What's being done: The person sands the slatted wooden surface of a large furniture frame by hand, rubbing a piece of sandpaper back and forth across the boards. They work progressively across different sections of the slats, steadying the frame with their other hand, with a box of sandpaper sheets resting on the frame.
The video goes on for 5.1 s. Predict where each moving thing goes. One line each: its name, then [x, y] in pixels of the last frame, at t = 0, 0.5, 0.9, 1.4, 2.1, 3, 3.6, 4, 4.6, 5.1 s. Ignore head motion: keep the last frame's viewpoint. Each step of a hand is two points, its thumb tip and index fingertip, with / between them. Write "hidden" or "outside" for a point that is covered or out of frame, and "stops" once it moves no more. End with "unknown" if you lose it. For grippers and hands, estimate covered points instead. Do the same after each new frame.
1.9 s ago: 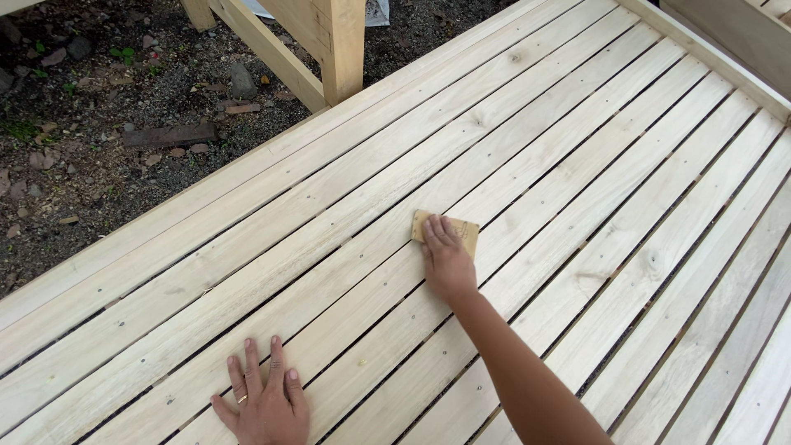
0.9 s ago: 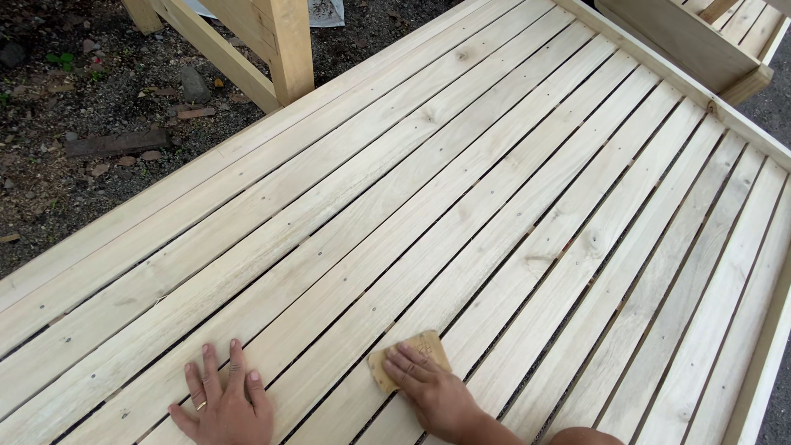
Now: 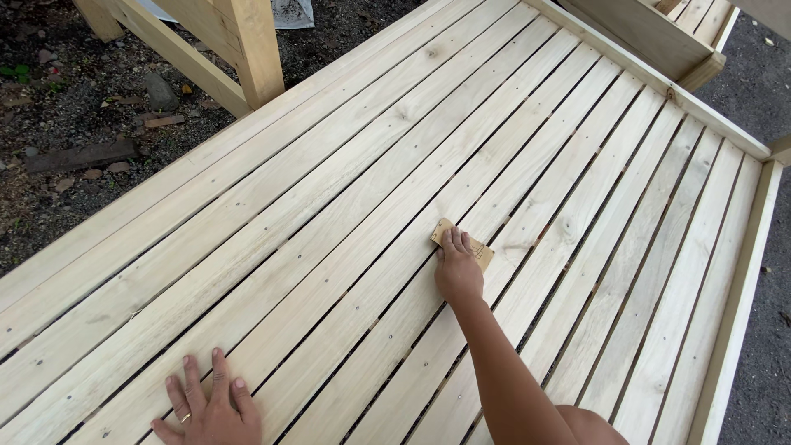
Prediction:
folded tan sandpaper with a black abrasive side: [462, 244] [449, 251] [464, 261] [442, 304] [478, 256] [212, 345] [188, 315] [11, 402] [98, 349] [90, 393]
left hand: [238, 380]/[215, 351] [230, 386]/[208, 356] [344, 318]/[339, 287] [342, 319]/[338, 288] [340, 322]/[335, 291] [217, 319]/[227, 330] [225, 312]/[201, 286] [56, 385]/[23, 366] [140, 337]/[114, 315] [157, 299]/[141, 302]
right hand: [441, 250]/[447, 230] [426, 258]/[430, 238] [444, 270]/[447, 249] [423, 315]/[425, 290] [457, 258]/[461, 238] [231, 313]/[217, 318] [258, 283]/[265, 252] [257, 285]/[265, 253] [247, 285]/[269, 254] [246, 288]/[269, 257]

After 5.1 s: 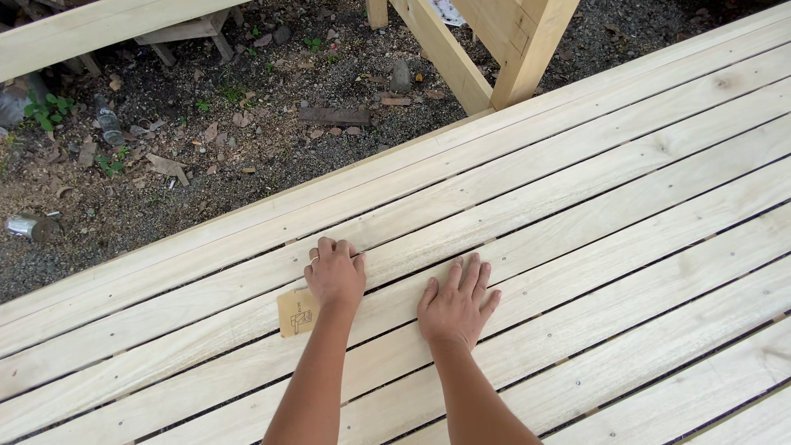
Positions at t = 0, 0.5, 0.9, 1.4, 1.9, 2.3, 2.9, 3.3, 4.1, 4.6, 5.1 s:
folded tan sandpaper with a black abrasive side: [300, 310] [300, 310] [300, 310] [323, 303] [335, 266] [330, 257] [341, 259] [327, 247] [360, 253] [355, 256] [353, 260]
left hand: [362, 258]/[351, 256] [362, 260]/[358, 259] [364, 264]/[362, 257] [349, 326]/[300, 290] [320, 277]/[333, 272] [324, 268]/[320, 265] [322, 265]/[326, 264] [327, 266]/[320, 260] [350, 259]/[351, 259] [339, 257]/[345, 259] [343, 266]/[344, 263]

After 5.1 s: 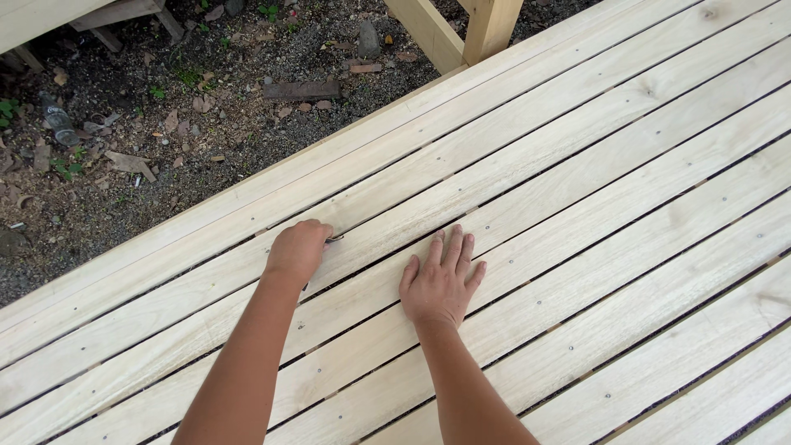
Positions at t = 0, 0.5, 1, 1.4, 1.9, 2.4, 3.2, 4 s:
folded tan sandpaper with a black abrasive side: [331, 239] [341, 235] [358, 228] [344, 238] [361, 231] [375, 260] [385, 219] [542, 144]
left hand: [322, 246]/[323, 243] [330, 240]/[333, 241] [340, 232]/[347, 235] [325, 241]/[335, 243] [346, 239]/[356, 239] [302, 325]/[275, 299] [305, 329]/[270, 305] [300, 333]/[264, 309]
right hand: [417, 258]/[444, 233] [417, 257]/[443, 233] [416, 260]/[444, 235] [417, 258]/[443, 235] [416, 259]/[442, 233] [432, 250]/[448, 222] [394, 237]/[394, 207] [529, 161]/[539, 141]

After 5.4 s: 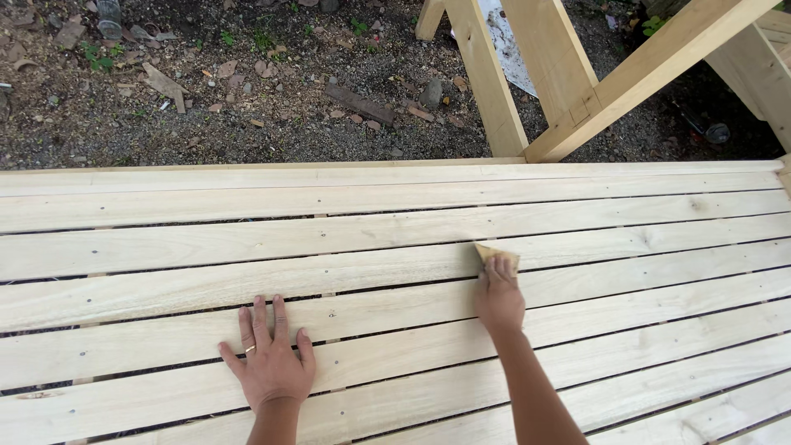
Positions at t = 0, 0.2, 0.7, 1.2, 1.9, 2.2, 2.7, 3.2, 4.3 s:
folded tan sandpaper with a black abrasive side: [497, 257] [338, 327] [400, 300] [509, 289] [454, 310] [450, 331] [354, 366] [428, 338] [587, 336]
left hand: [299, 333]/[275, 299] [292, 330]/[276, 296] [292, 332]/[277, 298] [295, 330]/[279, 296] [293, 329]/[277, 297] [291, 331]/[276, 297] [289, 331]/[274, 297] [280, 339]/[264, 305] [431, 322]/[424, 283]
right hand: [485, 273]/[490, 257] [358, 351]/[348, 324] [394, 324]/[397, 300] [491, 300]/[502, 282] [447, 328]/[449, 309] [452, 360]/[446, 333] [376, 393]/[359, 364] [426, 372]/[427, 336] [584, 360]/[584, 334]

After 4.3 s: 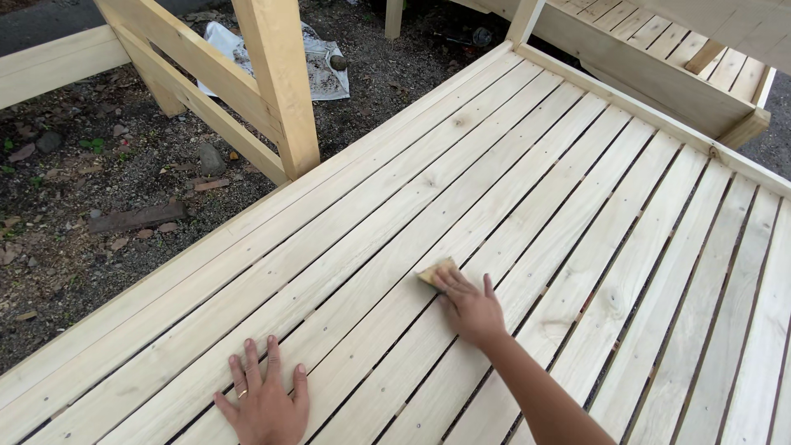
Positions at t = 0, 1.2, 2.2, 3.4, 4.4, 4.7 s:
folded tan sandpaper with a black abrasive side: [439, 274] [370, 281] [388, 366] [432, 267] [463, 301] [470, 279]
left hand: [299, 368]/[269, 338] [281, 379]/[258, 347] [286, 372]/[266, 340] [284, 374]/[263, 342] [279, 379]/[257, 348] [282, 377]/[257, 345]
right hand: [446, 298]/[437, 275] [381, 305]/[366, 286] [398, 398]/[382, 363] [429, 288]/[426, 265] [466, 324]/[455, 300] [465, 300]/[467, 275]

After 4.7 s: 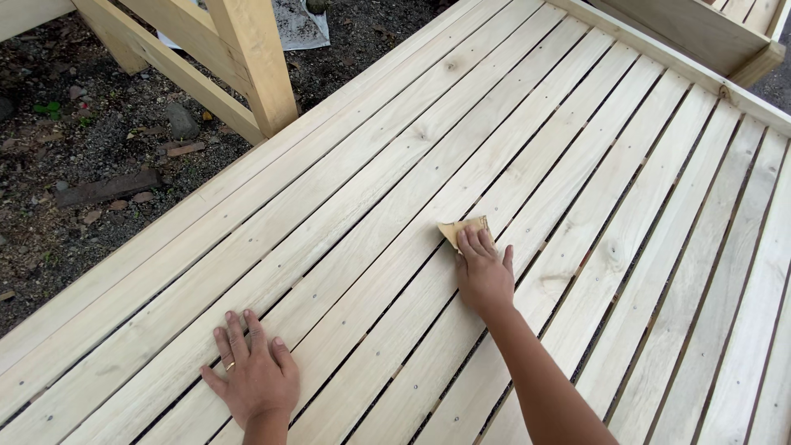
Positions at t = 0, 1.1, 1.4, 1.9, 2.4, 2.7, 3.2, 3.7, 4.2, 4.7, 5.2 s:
folded tan sandpaper with a black abrasive side: [465, 235] [465, 176] [408, 292] [387, 217] [314, 260] [103, 418] [298, 210] [191, 278] [122, 339] [306, 199] [230, 234]
left hand: [275, 342]/[245, 312] [280, 343]/[248, 314] [281, 338]/[249, 310] [289, 325]/[260, 297] outside outside outside outside outside outside outside
right hand: [460, 256]/[462, 231] [456, 192]/[460, 172] [411, 321]/[403, 287] [381, 237]/[381, 214] [313, 278]/[307, 252] [131, 424]/[100, 412] [282, 228]/[285, 206] [200, 307]/[173, 290] [133, 370]/[107, 342] [288, 213]/[288, 190] [219, 254]/[204, 236]

